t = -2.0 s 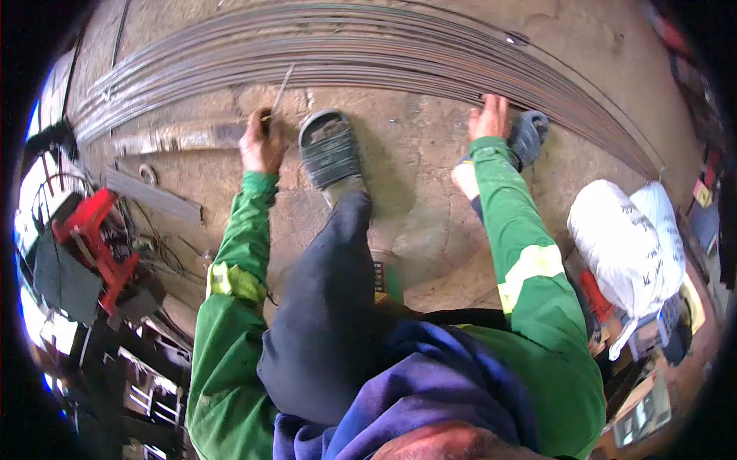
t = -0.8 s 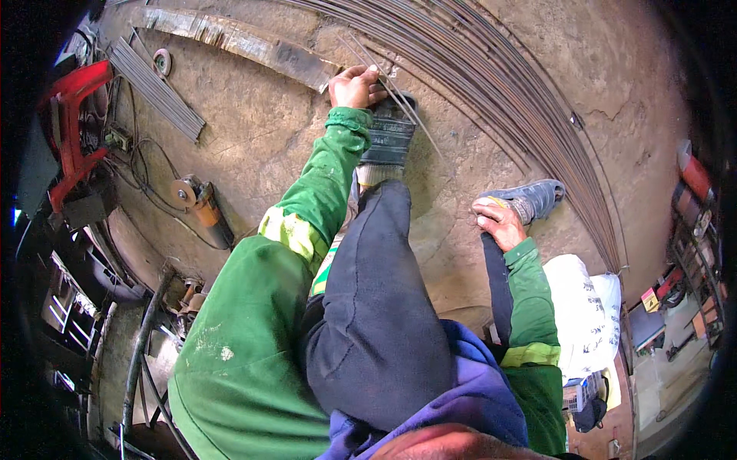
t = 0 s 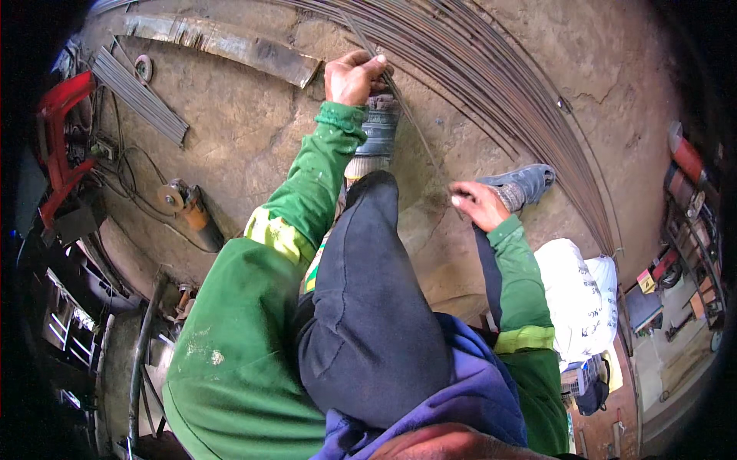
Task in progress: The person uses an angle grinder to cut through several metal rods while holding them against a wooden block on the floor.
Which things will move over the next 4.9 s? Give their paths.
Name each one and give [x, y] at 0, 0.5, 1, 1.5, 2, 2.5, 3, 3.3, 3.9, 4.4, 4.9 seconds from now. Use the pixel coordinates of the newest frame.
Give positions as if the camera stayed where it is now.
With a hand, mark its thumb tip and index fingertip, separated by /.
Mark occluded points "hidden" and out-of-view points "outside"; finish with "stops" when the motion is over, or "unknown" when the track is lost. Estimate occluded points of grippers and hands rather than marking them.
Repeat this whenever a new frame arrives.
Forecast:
pair of short metal rods: [389, 83] [398, 82] [402, 85] [403, 86] [402, 84] [413, 96] [411, 94] [413, 94] [399, 87] [391, 84] [393, 90]
single thin metal rod: [403, 106] [405, 98] [407, 99] [409, 100] [408, 98] [417, 108] [415, 106] [417, 106] [405, 98] [396, 89] [398, 95]
left hand: [385, 57]/[384, 63] [401, 68]/[400, 69] [406, 75]/[405, 74] [406, 74]/[407, 77] [403, 79]/[407, 77] [412, 93]/[412, 78] [412, 91]/[414, 78] [414, 92]/[415, 77] [401, 90]/[403, 86] [391, 79]/[394, 77] [395, 83]/[397, 81]
right hand: [456, 201]/[454, 189] [418, 136]/[410, 132] [421, 137]/[413, 134] [421, 137]/[415, 133] [421, 139]/[417, 133] [422, 138]/[415, 128] [424, 144]/[415, 135] [427, 147]/[416, 139] [424, 144]/[416, 144] [419, 134]/[412, 135] [420, 137]/[415, 137]

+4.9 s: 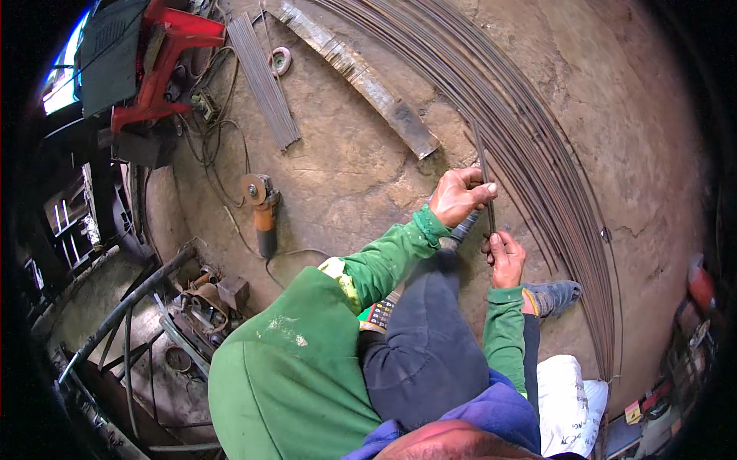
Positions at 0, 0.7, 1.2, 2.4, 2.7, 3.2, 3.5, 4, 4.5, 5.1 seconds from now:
weathered wooden block: [362, 78] [361, 90] [424, 106] [363, 90] [373, 100] [361, 100] [407, 98] [455, 138] [425, 108] [432, 106]
pair of short metal rods: [487, 190] [513, 205] [532, 188] [548, 200] [544, 205] [554, 214] [568, 216] [575, 248] [531, 191] [474, 165]
single thin metal rod: [489, 195] [515, 206] [534, 189] [551, 201] [547, 206] [556, 215] [571, 218] [579, 250] [534, 193] [476, 168]
left hand: [494, 187]/[494, 184] [374, 72]/[342, 79] [372, 193]/[361, 156] [380, 70]/[358, 90] [386, 81]/[361, 98] [379, 93]/[353, 91] [351, 139]/[362, 94] [386, 119]/[422, 99] [355, 57]/[395, 51] [454, 139]/[447, 134]
right hand: [493, 234]/[487, 233] [514, 245]/[506, 243] [527, 233]/[518, 229] [542, 240]/[535, 235] [537, 247]/[530, 241] [545, 253]/[539, 247] [555, 253]/[550, 247] [560, 274]/[554, 269] [527, 218]/[518, 215] [494, 204]/[488, 204]

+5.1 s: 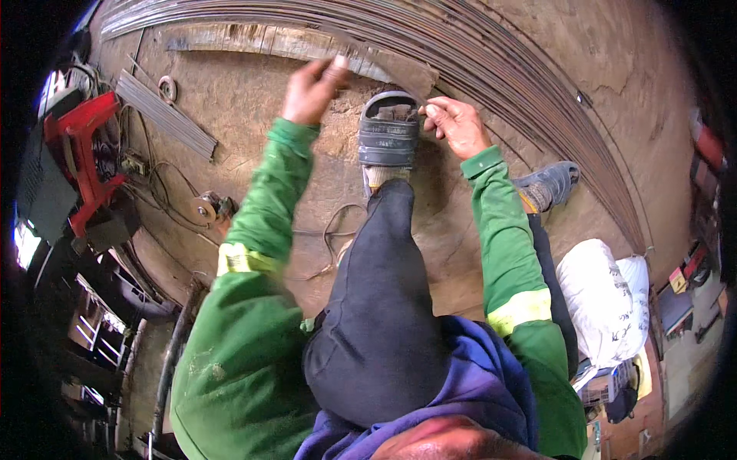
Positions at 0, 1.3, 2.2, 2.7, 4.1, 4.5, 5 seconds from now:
pair of short metal rods: [386, 78] [392, 84] [329, 59] hidden [297, 86] [290, 92] [292, 64]
single thin metal rod: [389, 80] [453, 67] [442, 71] [459, 83] [455, 170] stops
left hand: [345, 63]/[341, 62] [377, 68]/[376, 75] [316, 45]/[314, 51] [344, 54]/[339, 58] [297, 78]/[299, 79] [279, 66]/[297, 70] [287, 30]/[294, 42]
right hand: [428, 110]/[423, 112] [458, 101]/[457, 96] [431, 98]/[434, 93] [447, 109]/[449, 104] [419, 106]/[444, 70] [432, 76]/[418, 81] [436, 75]/[411, 95]

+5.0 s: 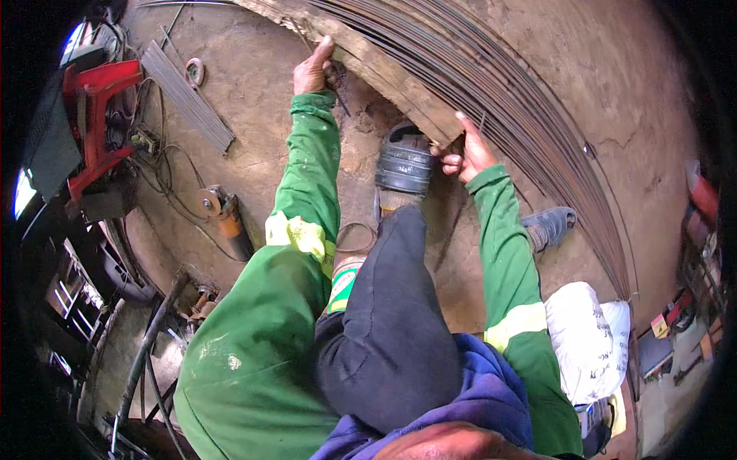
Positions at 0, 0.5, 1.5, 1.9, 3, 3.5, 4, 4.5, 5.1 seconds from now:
weathered wooden block: [351, 52] [326, 71] stops
pair of short metal rods: [326, 76] [320, 78] [310, 83] [300, 100] [423, 144] [406, 105] [402, 93] [382, 104] [386, 107]
left hand: [327, 41]/[331, 55] [302, 70]/[303, 86] [320, 60]/[319, 79] [303, 70]/[302, 82] [386, 114]/[383, 112] [404, 109]/[412, 96] [398, 96]/[414, 88] [376, 108]/[394, 101] [382, 110]/[393, 103]
right hand: [461, 111]/[434, 127] [459, 109]/[435, 125] [436, 115]/[448, 124] [467, 135]/[475, 133] [469, 160]/[463, 155] [454, 129]/[449, 125] [442, 119]/[453, 116] [418, 144]/[427, 137] [413, 146]/[426, 137]

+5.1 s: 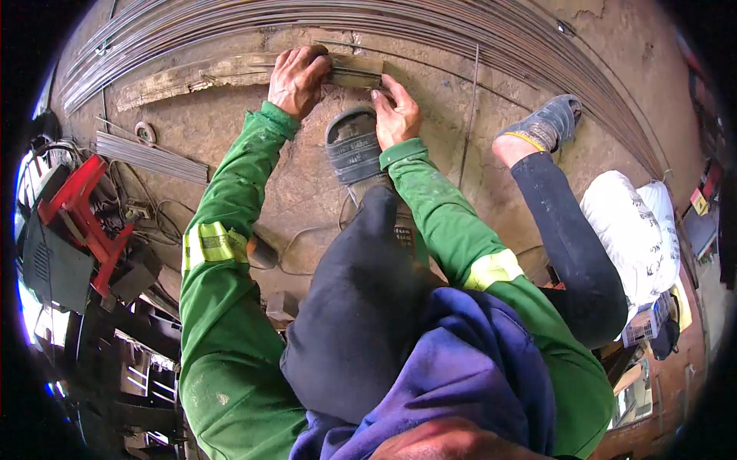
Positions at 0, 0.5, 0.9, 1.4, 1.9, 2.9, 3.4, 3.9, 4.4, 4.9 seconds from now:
orange angle grinder: [253, 247] [253, 247] [253, 247] [253, 247] [253, 247] [258, 217] [290, 168] [288, 177] [281, 172] [287, 182]
pair of short metal rods: [322, 69] [307, 69] stops
left hand: [323, 72]/[330, 61] [260, 83]/[245, 79] [260, 62]/[248, 63] [257, 63]/[247, 65] [247, 90]/[236, 90] [279, 230]/[269, 218] [333, 209]/[281, 171] [331, 212]/[277, 183] [314, 195]/[269, 170] [313, 208]/[274, 185]
right hand: [374, 93]/[384, 77] [376, 93]/[388, 76] [373, 95]/[387, 77] [373, 96]/[385, 76] [386, 92]/[405, 74] [313, 180]/[314, 141] [284, 185]/[298, 134] [278, 188]/[287, 151] [282, 187]/[276, 151] [371, 65]/[371, 51]

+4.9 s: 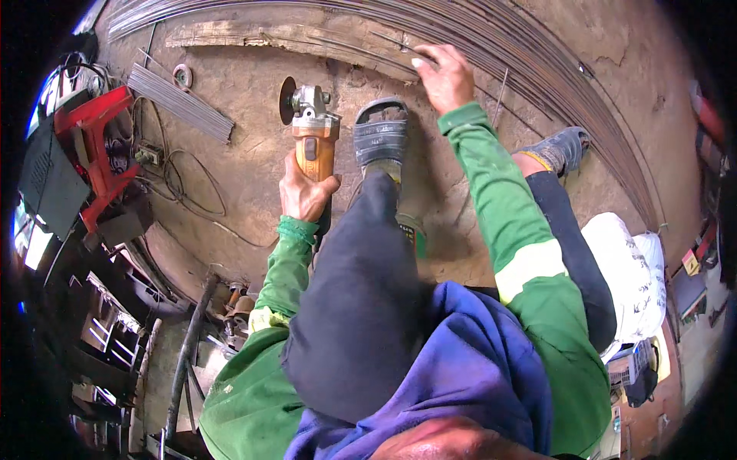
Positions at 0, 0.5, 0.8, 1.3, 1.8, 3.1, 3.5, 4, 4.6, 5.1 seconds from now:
orange angle grinder: [314, 147] [306, 144] [308, 151] [312, 158] [314, 161] [315, 164] [310, 165] [307, 164] [302, 155] [306, 154]
left hand: [334, 176]/[300, 148] [327, 178]/[293, 151] [326, 184]/[291, 158] [325, 189]/[295, 165] [325, 191]/[297, 169] [329, 195]/[301, 174] [328, 195]/[299, 174] [329, 195]/[299, 173] [323, 187]/[291, 164] [324, 186]/[293, 161]
right hand: [417, 61]/[419, 49] [362, 80]/[359, 56] [373, 82]/[379, 51] [372, 81]/[372, 52] [428, 75]/[440, 64] [415, 81]/[425, 73] [414, 82]/[425, 73] [416, 81]/[429, 70] [366, 80]/[367, 51] [369, 80]/[366, 52]

